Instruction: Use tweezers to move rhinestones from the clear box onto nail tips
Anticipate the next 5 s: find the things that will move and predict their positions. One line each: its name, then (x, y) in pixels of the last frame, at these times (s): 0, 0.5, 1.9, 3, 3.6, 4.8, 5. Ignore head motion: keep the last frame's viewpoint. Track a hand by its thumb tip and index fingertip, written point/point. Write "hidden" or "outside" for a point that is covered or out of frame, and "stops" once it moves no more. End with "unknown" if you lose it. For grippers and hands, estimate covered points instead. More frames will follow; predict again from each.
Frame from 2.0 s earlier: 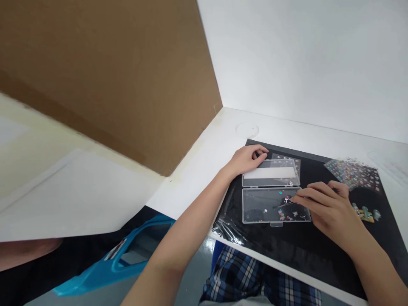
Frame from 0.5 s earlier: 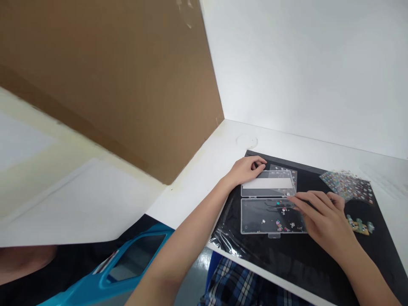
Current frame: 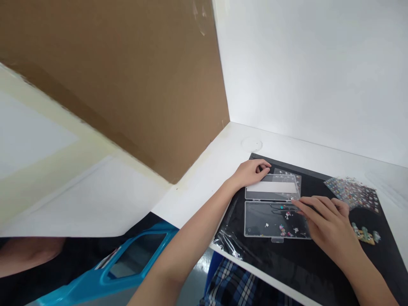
metal tweezers: (290, 205) (291, 205) (289, 206) (311, 190) (315, 190) (319, 191) (320, 190)
left hand: (268, 170)/(271, 169) (268, 170)/(271, 169) (268, 170)/(270, 169) (277, 172)/(280, 173) (277, 172)/(281, 175) stops
right hand: (304, 210)/(291, 203) (306, 209)/(292, 198) (310, 211)/(293, 206) (319, 200)/(312, 188) (322, 200)/(314, 187) (328, 199)/(321, 190) (331, 198)/(324, 189)

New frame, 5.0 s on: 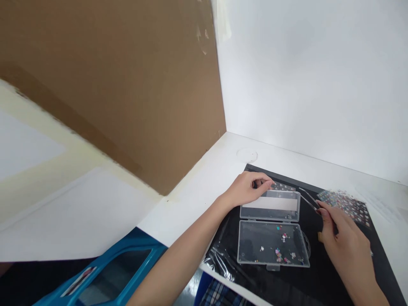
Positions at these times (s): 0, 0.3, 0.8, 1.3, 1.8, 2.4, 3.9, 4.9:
right hand: (325, 212)/(317, 202) (322, 213)/(316, 203) (318, 213)/(313, 205) (321, 212)/(317, 205) (323, 212)/(316, 206) (324, 212)/(320, 205) (323, 219)/(312, 217) (323, 216)/(313, 217)

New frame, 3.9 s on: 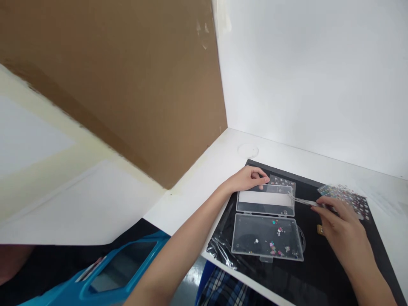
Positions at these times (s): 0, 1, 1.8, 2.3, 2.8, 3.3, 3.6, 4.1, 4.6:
metal tweezers: (309, 202) (311, 204) (310, 204) (314, 200) (316, 201) (307, 209) (292, 212) (263, 200) (264, 199)
left hand: (271, 180)/(268, 182) (270, 181)/(267, 183) (272, 180)/(266, 182) (272, 181)/(266, 182) (271, 177)/(264, 183) (270, 171)/(268, 180) (271, 173)/(270, 180) (267, 167)/(269, 174) (267, 168)/(271, 174)
right hand: (322, 212)/(311, 211) (322, 209)/(312, 210) (317, 206)/(310, 209) (323, 206)/(315, 207) (321, 206)/(316, 197) (320, 210)/(311, 210) (310, 220)/(293, 212) (279, 206)/(261, 200) (279, 204)/(260, 198)

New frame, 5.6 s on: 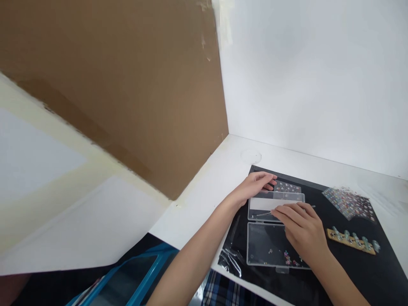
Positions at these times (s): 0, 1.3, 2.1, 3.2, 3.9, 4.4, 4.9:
metal tweezers: (272, 212) (273, 214) (284, 211) (280, 214) (280, 214) (281, 215) (283, 216)
right hand: (288, 213)/(271, 213) (291, 215)/(273, 214) (303, 213)/(284, 211) (298, 216)/(278, 214) (299, 216)/(280, 215) (300, 216)/(282, 215) (302, 216)/(284, 217)

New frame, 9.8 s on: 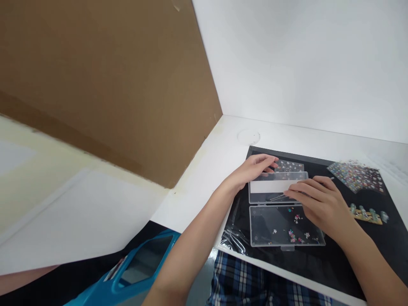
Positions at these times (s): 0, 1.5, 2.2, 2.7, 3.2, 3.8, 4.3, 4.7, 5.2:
metal tweezers: (285, 195) (285, 196) (286, 195) (284, 194) (284, 195) (286, 190) (292, 176) (302, 170) (289, 186)
right hand: (304, 193)/(284, 193) (304, 193)/(284, 195) (305, 192)/(287, 194) (303, 192)/(286, 193) (303, 193)/(283, 193) (305, 191)/(288, 189) (308, 182)/(295, 174) (315, 178)/(305, 169) (300, 193)/(294, 177)

